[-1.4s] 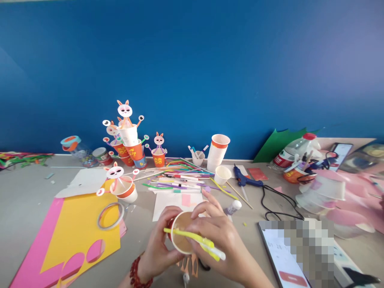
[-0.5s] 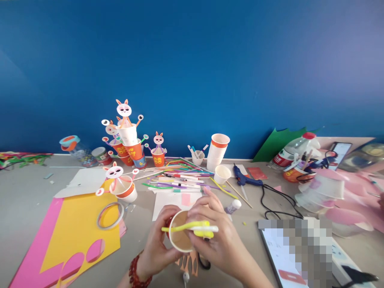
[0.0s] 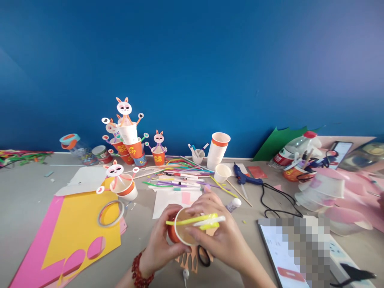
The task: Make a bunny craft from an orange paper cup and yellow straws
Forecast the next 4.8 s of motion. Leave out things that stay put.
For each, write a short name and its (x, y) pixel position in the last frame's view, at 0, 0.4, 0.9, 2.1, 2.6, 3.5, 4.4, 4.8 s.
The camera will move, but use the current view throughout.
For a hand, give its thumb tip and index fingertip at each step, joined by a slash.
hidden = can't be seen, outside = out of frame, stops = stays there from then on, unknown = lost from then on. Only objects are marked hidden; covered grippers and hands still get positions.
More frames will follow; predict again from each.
orange paper cup with yellow straws: (183, 227) (184, 229) (185, 228) (183, 232) (184, 232) (183, 231) (186, 241) (186, 240)
left hand: (190, 250)/(181, 211) (191, 253)/(185, 212) (187, 251)/(185, 211) (185, 247)/(182, 214) (187, 245)/(183, 214) (185, 236)/(182, 209) (187, 272)/(180, 221) (185, 268)/(180, 220)
right hand: (190, 226)/(187, 217) (185, 224)/(183, 224) (193, 216)/(191, 209) (193, 203)/(196, 206) (191, 203)/(196, 208) (187, 205)/(186, 208) (192, 233)/(191, 229) (194, 229)/(196, 231)

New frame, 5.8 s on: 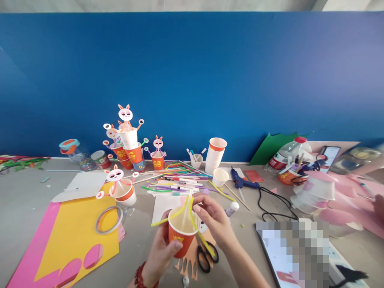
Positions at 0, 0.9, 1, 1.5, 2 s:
orange paper cup with yellow straws: (181, 232) (142, 225) (144, 224) (150, 228) (148, 228)
left hand: (179, 242)/(177, 210) (147, 217)/(146, 213) (147, 215)/(145, 210) (141, 220)/(131, 208) outside/(190, 278)
right hand: (195, 206)/(192, 207) (211, 219)/(209, 219) (211, 223)/(210, 225) (207, 237)/(205, 236) (202, 261)/(197, 265)

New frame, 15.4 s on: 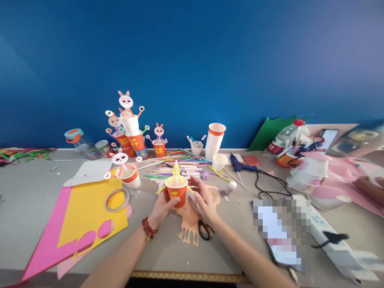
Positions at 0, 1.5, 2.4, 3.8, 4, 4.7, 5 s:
orange paper cup with yellow straws: (176, 191) (182, 196) (171, 188) (181, 200) (182, 200) (183, 203) (185, 210)
left hand: (180, 197)/(177, 183) (182, 203)/(180, 185) (172, 192)/(171, 179) (178, 210)/(178, 190) (179, 211)/(178, 191) (179, 215)/(178, 192) (171, 211)/(178, 192)
right hand: (195, 191)/(191, 178) (187, 206)/(188, 188) (191, 196)/(190, 193) (197, 203)/(195, 198) (198, 204)/(196, 199) (198, 203)/(196, 199) (204, 205)/(201, 203)

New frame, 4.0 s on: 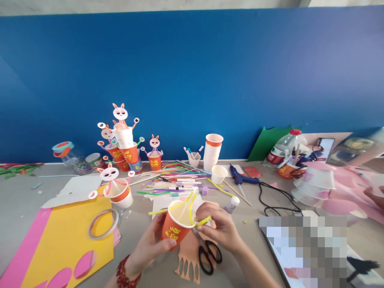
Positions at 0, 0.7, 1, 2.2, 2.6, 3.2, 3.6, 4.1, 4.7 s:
orange paper cup with yellow straws: (178, 223) (179, 228) (182, 237) (189, 263) (185, 248) (176, 234) (184, 240) (186, 243) (186, 248)
left hand: (174, 238)/(174, 210) (175, 243)/(174, 212) (165, 240)/(173, 213) (169, 259)/(177, 237) (165, 244)/(172, 215) (162, 219)/(174, 214) (174, 225)/(184, 219) (180, 227)/(182, 229) (179, 226)/(183, 230)
right hand: (197, 228)/(195, 222) (197, 227)/(194, 221) (204, 229)/(200, 227) (210, 241)/(206, 237) (207, 241)/(203, 235) (205, 227)/(200, 222) (192, 229)/(193, 226) (187, 228)/(188, 228) (189, 230)/(189, 230)

